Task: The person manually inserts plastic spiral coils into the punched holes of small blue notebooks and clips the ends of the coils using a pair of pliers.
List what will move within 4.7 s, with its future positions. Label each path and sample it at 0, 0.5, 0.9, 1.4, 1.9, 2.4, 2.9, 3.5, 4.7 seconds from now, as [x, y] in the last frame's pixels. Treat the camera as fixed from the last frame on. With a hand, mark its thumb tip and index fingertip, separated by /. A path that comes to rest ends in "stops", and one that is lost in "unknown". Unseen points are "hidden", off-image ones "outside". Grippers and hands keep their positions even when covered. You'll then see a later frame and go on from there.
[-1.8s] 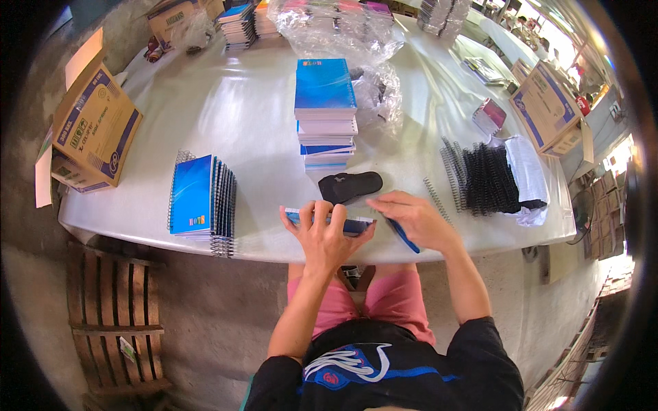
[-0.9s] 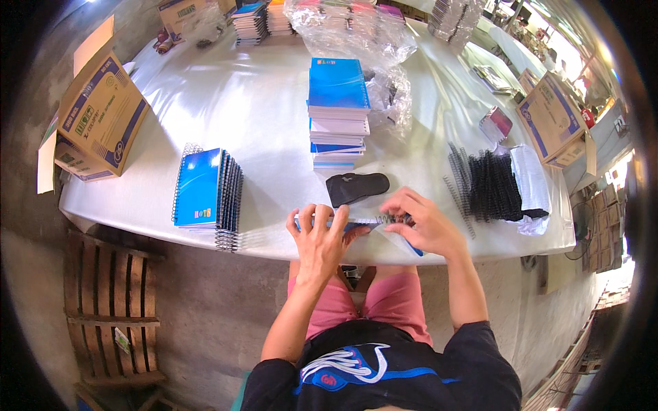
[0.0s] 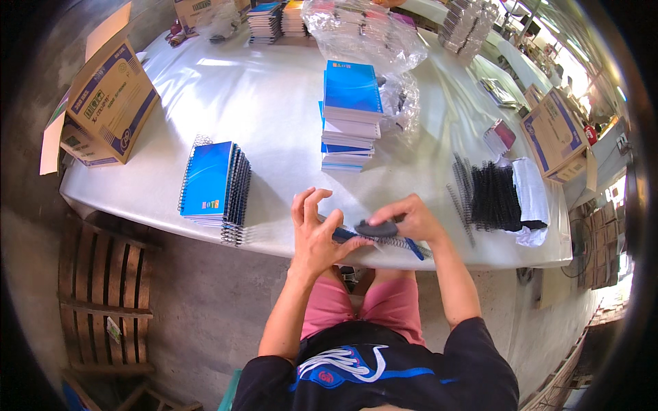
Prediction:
blue notebook: [343, 234] [345, 229] [342, 229] [353, 228] [351, 226] [354, 226] [358, 228] [332, 203] [248, 177]
black rubber pad: [377, 227] [382, 214] [373, 223] [398, 225] [352, 223] [346, 195] [405, 183] stops
blue-handled pliers: [412, 246] [412, 246] [412, 246] [412, 246] [412, 246] [412, 246] [412, 246] [369, 240] [392, 229]
black spiral coil: [389, 241] [394, 242] [400, 248] [388, 239] [381, 239] [368, 227] [365, 219] [344, 190] [218, 158]
left hand: [367, 240]/[335, 226] [369, 240]/[339, 224] [371, 244]/[342, 224] [367, 238]/[334, 211] [363, 232]/[325, 192] [363, 238]/[321, 185] [344, 216]/[329, 202] [327, 214]/[319, 198] [194, 232]/[179, 209]
right hand: [390, 226]/[382, 216] [395, 227]/[388, 219] [391, 227]/[386, 218] [381, 227]/[374, 215] [367, 219]/[359, 208] [360, 207]/[352, 195] [413, 190]/[411, 168] [363, 262]/[364, 230] [294, 151]/[297, 119]

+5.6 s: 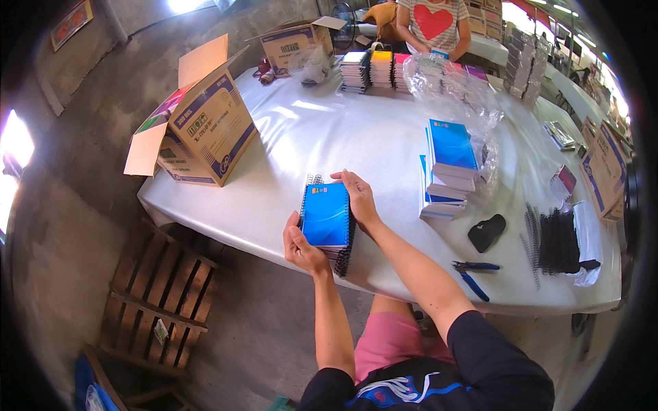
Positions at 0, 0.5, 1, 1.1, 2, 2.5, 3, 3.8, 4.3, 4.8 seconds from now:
blue notebook: [452, 144] [452, 144] [457, 147] [454, 144] [433, 270] [423, 266] stops
left hand: [290, 228]/[302, 213] [267, 237]/[284, 213] [429, 315]/[423, 299] [427, 304]/[422, 287] [452, 285]/[446, 254] [456, 273]/[436, 260] [455, 267]/[439, 260] stops
right hand: [344, 173]/[332, 180] [354, 176]/[348, 170] [454, 157]/[475, 152] [456, 158]/[475, 154] [445, 282]/[443, 258] [515, 253]/[519, 248] [543, 204]/[542, 198] [536, 200]/[531, 191] [549, 201]/[546, 188] [529, 194]/[521, 182]

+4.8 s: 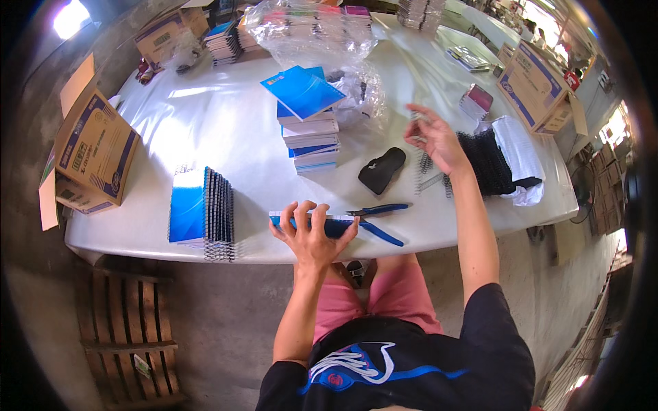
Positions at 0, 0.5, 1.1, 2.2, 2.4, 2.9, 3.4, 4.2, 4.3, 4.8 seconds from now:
blue notebook: [314, 224] [314, 226] [314, 225] [312, 230] [313, 229] [312, 230] [314, 230] [322, 231] stops
black rubber pad: [381, 171] [381, 171] [381, 171] [381, 171] [381, 171] [381, 171] [381, 171] [363, 217] [370, 218] [352, 218]
black spiral coil: [421, 154] [416, 190] [438, 184] [364, 218] [368, 217] [370, 229] [381, 227] [379, 230] [371, 235] [366, 231]
black spiral coil: hidden [395, 193] [395, 193] [395, 193] [395, 193] [395, 193] [409, 152] hidden hidden hidden
left hand: [348, 218]/[326, 212] [354, 220]/[327, 212] [351, 221]/[327, 212] [348, 226]/[326, 219] [350, 226]/[328, 219] [353, 228]/[326, 220] [356, 236]/[325, 220] [349, 234]/[315, 225] stops
right hand: [423, 118]/[410, 108] [415, 173]/[432, 186] [456, 162]/[450, 168] [368, 217]/[361, 211] [371, 222]/[364, 212] [373, 238]/[365, 229] [419, 172]/[421, 155] [369, 221]/[359, 215] [366, 226]/[355, 219] [361, 219]/[348, 212]

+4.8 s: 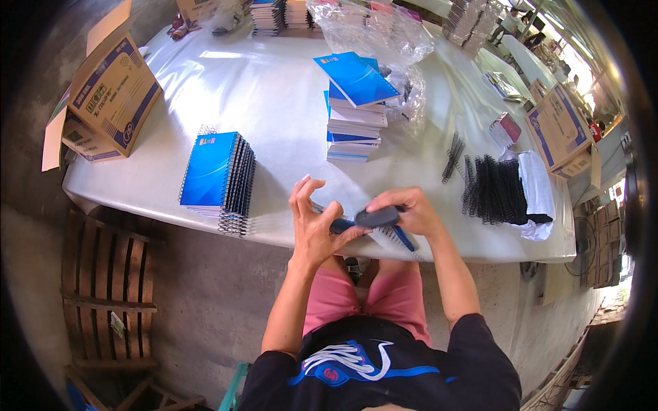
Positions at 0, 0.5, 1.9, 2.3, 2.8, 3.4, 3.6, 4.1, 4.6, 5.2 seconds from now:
blue notebook: [339, 223] [343, 218] [353, 215] [349, 210] [364, 209] [331, 205] [332, 205] [329, 198] [284, 205] [215, 166]
black rubber pad: [377, 217] [390, 202] [427, 172] stops
blue-handled pliers: [402, 236] [402, 236] [402, 236] [402, 236] [402, 236] [363, 233] [360, 235] [373, 237] [422, 222] [422, 222]
black spiral coil: [386, 232] [380, 229] [360, 203] [350, 198] [371, 195] [347, 190] [346, 189] [326, 183] [258, 186] [187, 163]
left hand: [367, 232]/[334, 217] [366, 228]/[337, 206] [329, 201]/[325, 184] [333, 207]/[324, 194] [344, 213]/[336, 200] [329, 214]/[269, 202] [328, 215]/[275, 206] [303, 207]/[239, 199] [227, 237]/[211, 223] [189, 190]/[188, 178]
right hand: [383, 219]/[374, 209] [384, 214]/[373, 202] [435, 191]/[438, 169] [351, 225]/[351, 193] [408, 212]/[425, 187] [355, 257]/[356, 224] [353, 256]/[351, 227] [371, 252]/[369, 220] [326, 201]/[335, 153] [234, 136]/[235, 114]

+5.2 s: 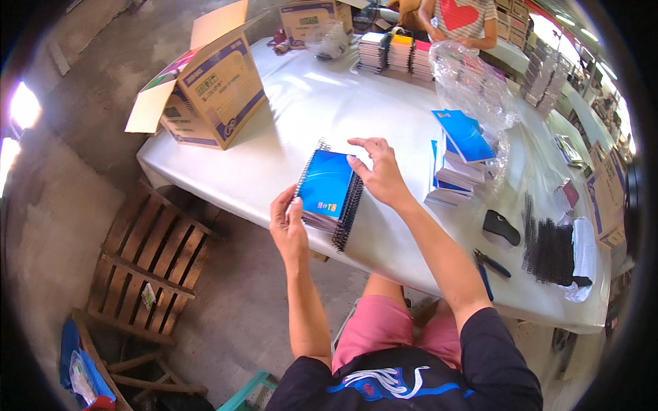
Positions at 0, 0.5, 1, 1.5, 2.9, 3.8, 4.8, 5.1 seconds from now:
blue notebook: [464, 136] [471, 131] [418, 250] [417, 251] [418, 251] [427, 257] [438, 260] [436, 257]
black rubber pad: [502, 227] [502, 227] [502, 227] [502, 227] [502, 227] [491, 225] [484, 257] [441, 234]
black spiral coil: [306, 175] [319, 169] hidden hidden hidden hidden hidden hidden
black spiral coil: hidden hidden hidden hidden [462, 261] [469, 273] [463, 268] [453, 261]
left hand: [295, 200]/[294, 188] [364, 213]/[356, 197] [454, 264]/[438, 246] [450, 260]/[434, 249] [451, 265]/[437, 249] [453, 271]/[435, 252] [446, 267]/[426, 239] [443, 265]/[415, 225]
right hand: [349, 162]/[351, 143] [480, 141]/[492, 148] [474, 260]/[477, 238] [542, 249]/[554, 219] [459, 264]/[454, 254] [502, 236]/[496, 220] [462, 255]/[456, 245] [456, 237]/[446, 226]

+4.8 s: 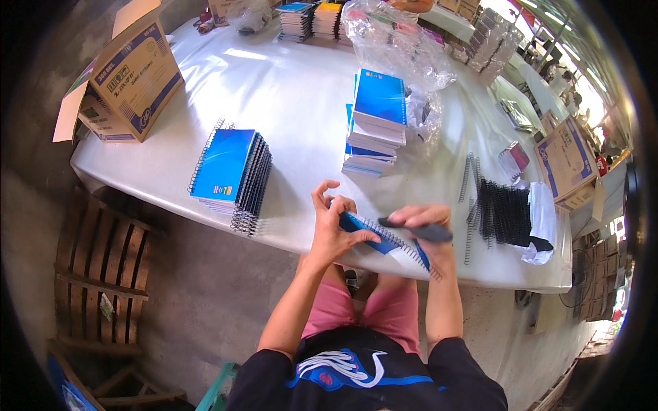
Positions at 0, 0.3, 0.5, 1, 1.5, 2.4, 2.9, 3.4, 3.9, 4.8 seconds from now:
blue notebook: [368, 233] [366, 230] [365, 231] [369, 232] [366, 210] [356, 219] [279, 184] [235, 176] [236, 162] [224, 163]
black rubber pad: [419, 229] [368, 206] [358, 209] [425, 189] stops
blue-handled pliers: [422, 254] [422, 254] [422, 254] [422, 254] [424, 252] [409, 247] [432, 242] stops
black spiral coil: [396, 241] [385, 234] [378, 233] [376, 222] [367, 206] [362, 202] [262, 154] [232, 153] [215, 153] [202, 153]
left hand: [377, 241]/[350, 213] [374, 239]/[336, 198] [374, 242]/[334, 198] [352, 213]/[344, 205] [352, 221]/[336, 219] [332, 212]/[312, 200] [226, 224]/[211, 209] [174, 192]/[191, 168] [180, 179]/[206, 164] [145, 219]/[155, 196]
right hand: [394, 228]/[384, 218] [385, 208]/[372, 197] [374, 223]/[361, 210] [436, 213]/[449, 186] [409, 258]/[421, 230] [400, 262]/[409, 234] [306, 174]/[327, 129] [207, 192]/[180, 182] [262, 114]/[252, 128] [349, 93]/[375, 77]

